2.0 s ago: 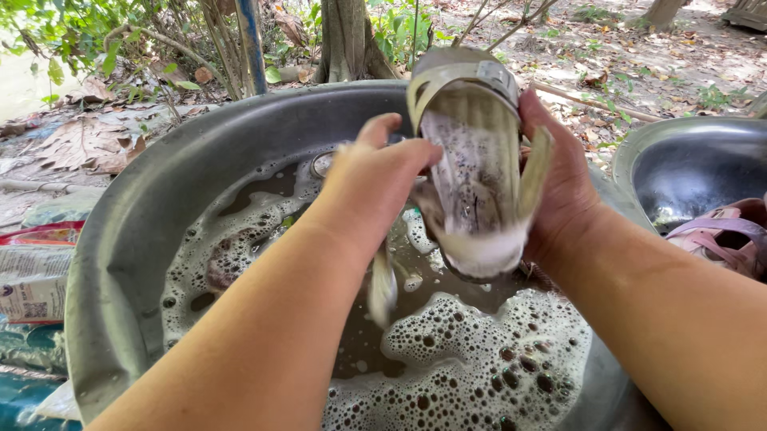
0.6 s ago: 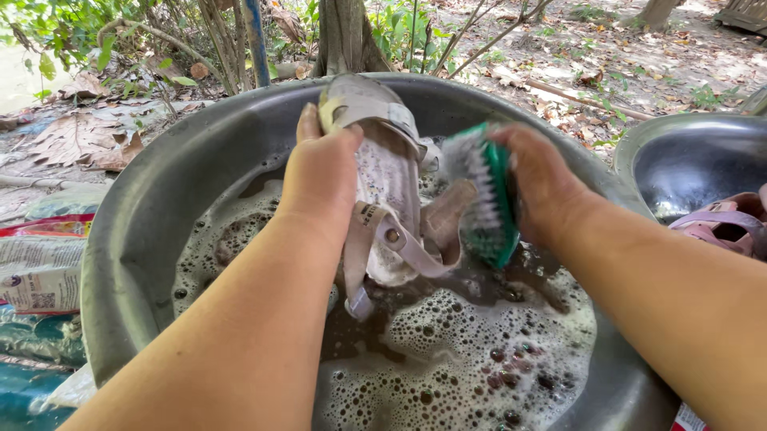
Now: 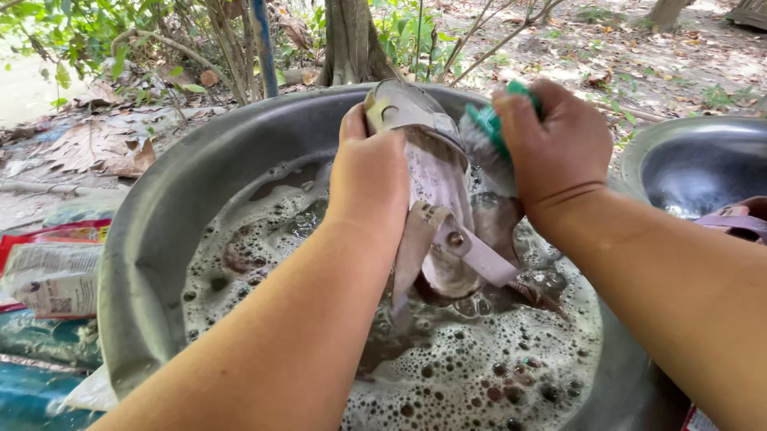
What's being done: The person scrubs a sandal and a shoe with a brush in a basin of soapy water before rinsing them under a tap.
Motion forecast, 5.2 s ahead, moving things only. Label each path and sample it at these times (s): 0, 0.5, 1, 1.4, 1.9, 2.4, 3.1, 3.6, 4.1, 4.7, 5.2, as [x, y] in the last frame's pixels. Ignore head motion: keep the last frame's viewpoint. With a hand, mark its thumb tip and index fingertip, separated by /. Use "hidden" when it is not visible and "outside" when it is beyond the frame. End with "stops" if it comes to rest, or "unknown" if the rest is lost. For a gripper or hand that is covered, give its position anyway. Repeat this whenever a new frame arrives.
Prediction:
pale pink strapped sandal: [431, 192] [442, 209] [458, 229] [456, 215] [417, 146] [432, 176] [435, 167] [452, 205] [449, 190] [444, 210] [363, 103]
green scrub brush: [495, 132] [487, 99] [439, 84] [469, 64] [499, 189] [486, 173] [478, 117] [417, 125] [440, 120] [398, 117] [504, 198]
left hand: [390, 129]/[376, 101] [408, 139]/[402, 105] [451, 142]/[449, 97] [440, 151]/[428, 118] [411, 146]/[382, 68] [431, 125]/[432, 94] [421, 135]/[429, 115] [442, 161]/[444, 157] [429, 160]/[438, 147] [441, 155]/[436, 150] [313, 41]/outside
right hand: [493, 86]/[509, 117] [498, 56]/[509, 88] [469, 43]/[481, 71] [492, 18]/[512, 59] [491, 107]/[453, 124] [471, 132]/[451, 131] [495, 47]/[485, 56] [438, 67]/[449, 98] [456, 65]/[460, 97] [426, 67]/[452, 97] [482, 126]/[472, 131]

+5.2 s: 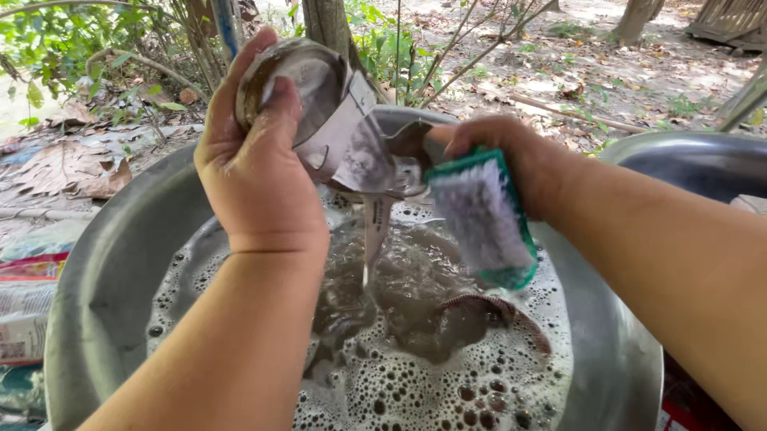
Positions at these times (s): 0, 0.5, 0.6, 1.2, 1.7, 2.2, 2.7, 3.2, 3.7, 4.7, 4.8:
pale pink strapped sandal: [339, 129] [411, 152] [408, 178] [384, 201] [394, 230] [403, 224] [419, 225] [410, 232] [415, 239] [406, 187] [405, 190]
green scrub brush: [484, 218] [493, 177] [482, 177] [465, 137] [400, 163] [417, 156] [462, 159] [496, 190] [465, 127] [502, 250] [480, 246]
left hand: [284, 73]/[259, 22] [336, 97]/[394, 121] [378, 131]/[420, 181] [373, 144]/[386, 200] [398, 167]/[414, 220] [409, 174]/[422, 227] [407, 184]/[421, 239] [407, 149]/[446, 189] [425, 204]/[450, 145] [361, 172]/[379, 105] [371, 175]/[387, 116]
right hand: [460, 147]/[450, 153] [483, 128]/[465, 114] [481, 139]/[456, 119] [462, 95]/[466, 93] [411, 109]/[436, 133] [423, 111]/[445, 136] [468, 118]/[487, 142] [497, 118]/[463, 124] [477, 66]/[467, 88] [455, 162]/[446, 179] [446, 157]/[424, 166]

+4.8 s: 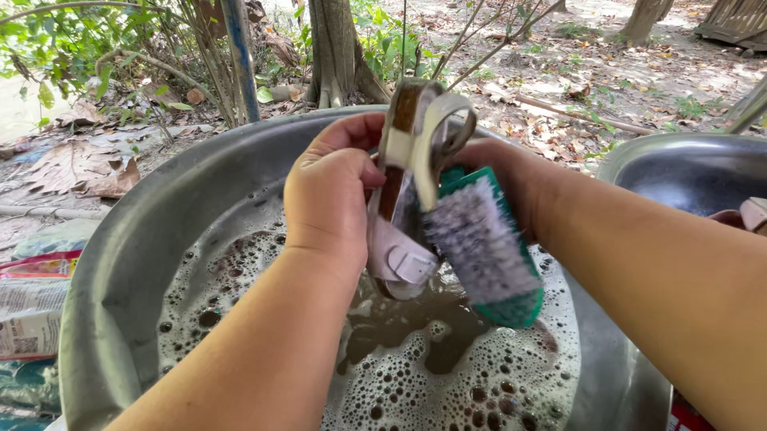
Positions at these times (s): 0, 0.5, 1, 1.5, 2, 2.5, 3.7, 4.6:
pale pink strapped sandal: [407, 189] [394, 175] [424, 200] [427, 215] [411, 198] [372, 157] [387, 170] [407, 203]
green scrub brush: [483, 245] [487, 200] [449, 141] [423, 126] [433, 146] [449, 157] [489, 172] [463, 108]
left hand: [373, 173]/[390, 115] [385, 159]/[380, 120] [400, 176]/[403, 148] [405, 183]/[406, 154] [393, 165]/[390, 139] [340, 114]/[345, 97] [390, 131]/[404, 150] [409, 172]/[422, 193]
right hand: [449, 156]/[427, 164] [441, 132]/[443, 135] [460, 38]/[451, 77] [448, 80]/[443, 104] [445, 89]/[443, 121] [456, 118]/[461, 134] [487, 61]/[477, 95] [471, 53]/[477, 86]

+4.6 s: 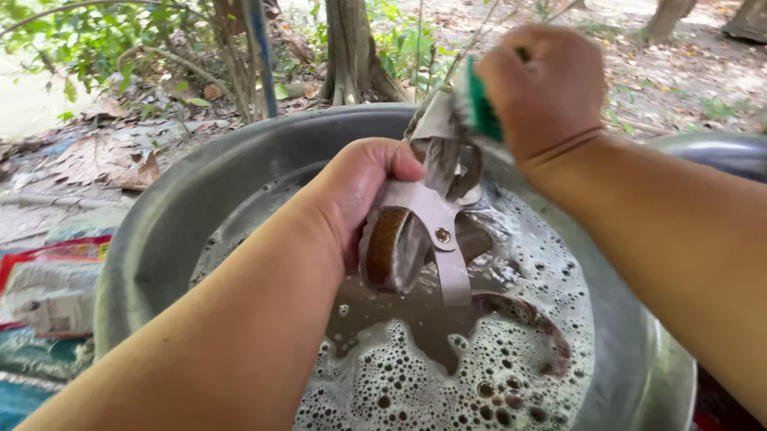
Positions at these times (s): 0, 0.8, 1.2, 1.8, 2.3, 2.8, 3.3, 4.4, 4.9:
pale pink strapped sandal: [422, 198] [422, 186] [425, 203] [393, 173] [396, 184] [398, 153] [383, 188] [372, 191] [380, 222]
green scrub brush: [479, 102] [495, 109] [465, 126] [463, 133] [431, 151] [486, 245] [486, 245] [449, 159] [430, 166]
left hand: [424, 166]/[437, 187] [417, 154]/[442, 174] [417, 171]/[446, 193] [394, 147]/[422, 154] [398, 150]/[429, 148] [350, 152]/[409, 136] [347, 131]/[363, 160] [364, 176]/[336, 114] [376, 206]/[375, 129]
right hand: [488, 47]/[493, 80] [497, 55]/[512, 94] [477, 70]/[496, 101] [487, 97]/[502, 135] [446, 124]/[464, 150] [449, 163]/[431, 156] [452, 228]/[426, 202] [462, 124]/[462, 82] [442, 129]/[430, 89]

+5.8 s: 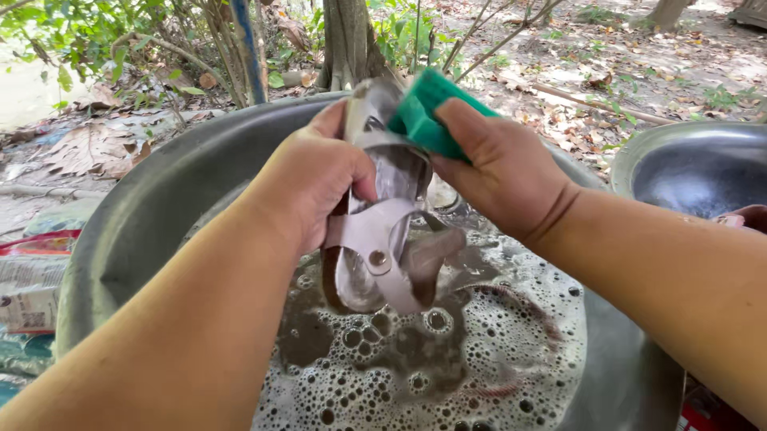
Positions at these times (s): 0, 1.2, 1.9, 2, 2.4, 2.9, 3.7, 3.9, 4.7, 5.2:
pale pink strapped sandal: [383, 201] [425, 139] [300, 134] [305, 133] [345, 143] [359, 140] [347, 152] [353, 126] [326, 109] [416, 102]
green scrub brush: [434, 115] [448, 196] stops
left hand: [373, 187]/[382, 108] [445, 127]/[453, 120] outside/[313, 21] [324, 13]/[324, 30] [366, 64]/[360, 77] [346, 104]/[349, 90] [377, 58]/[382, 72] outside outside [341, 31]/[350, 43]
right hand: [432, 155]/[438, 124] [454, 98]/[396, 121] outside outside outside outside [381, 66]/[341, 65] [371, 49]/[343, 79] [383, 4]/[310, 47] [487, 26]/[422, 40]

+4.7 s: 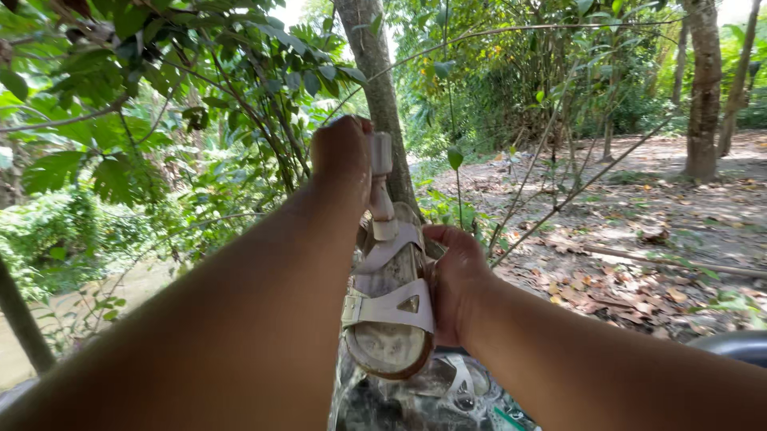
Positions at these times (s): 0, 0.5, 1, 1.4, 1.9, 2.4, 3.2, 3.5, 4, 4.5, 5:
pale pink strapped sandal: [391, 299] [459, 285] [531, 290] [558, 321] [482, 327] [436, 326] [468, 348] [460, 348] [454, 338] [386, 371] [362, 341]
green scrub brush: [508, 419] [508, 419] [508, 419] [508, 419] [508, 419] [508, 419] [530, 383] [538, 370] [570, 404] outside outside
left hand: [358, 108]/[367, 111] [397, 238]/[404, 241] [451, 253]/[451, 249] [521, 293]/[556, 367] [386, 314]/[430, 327] [393, 300]/[409, 295] [432, 322]/[441, 328] [425, 320]/[439, 320] [411, 319]/[421, 314] [464, 311]/[472, 316] [443, 333]/[445, 334]
right hand: [424, 228]/[377, 257] [501, 232]/[456, 240] [582, 244]/[560, 242] [573, 296]/[561, 264] [502, 346]/[480, 284] [498, 376]/[505, 336] [537, 389]/[536, 319] [554, 334]/[545, 293] [525, 269]/[525, 244] [469, 306]/[472, 249] [489, 320]/[475, 282]

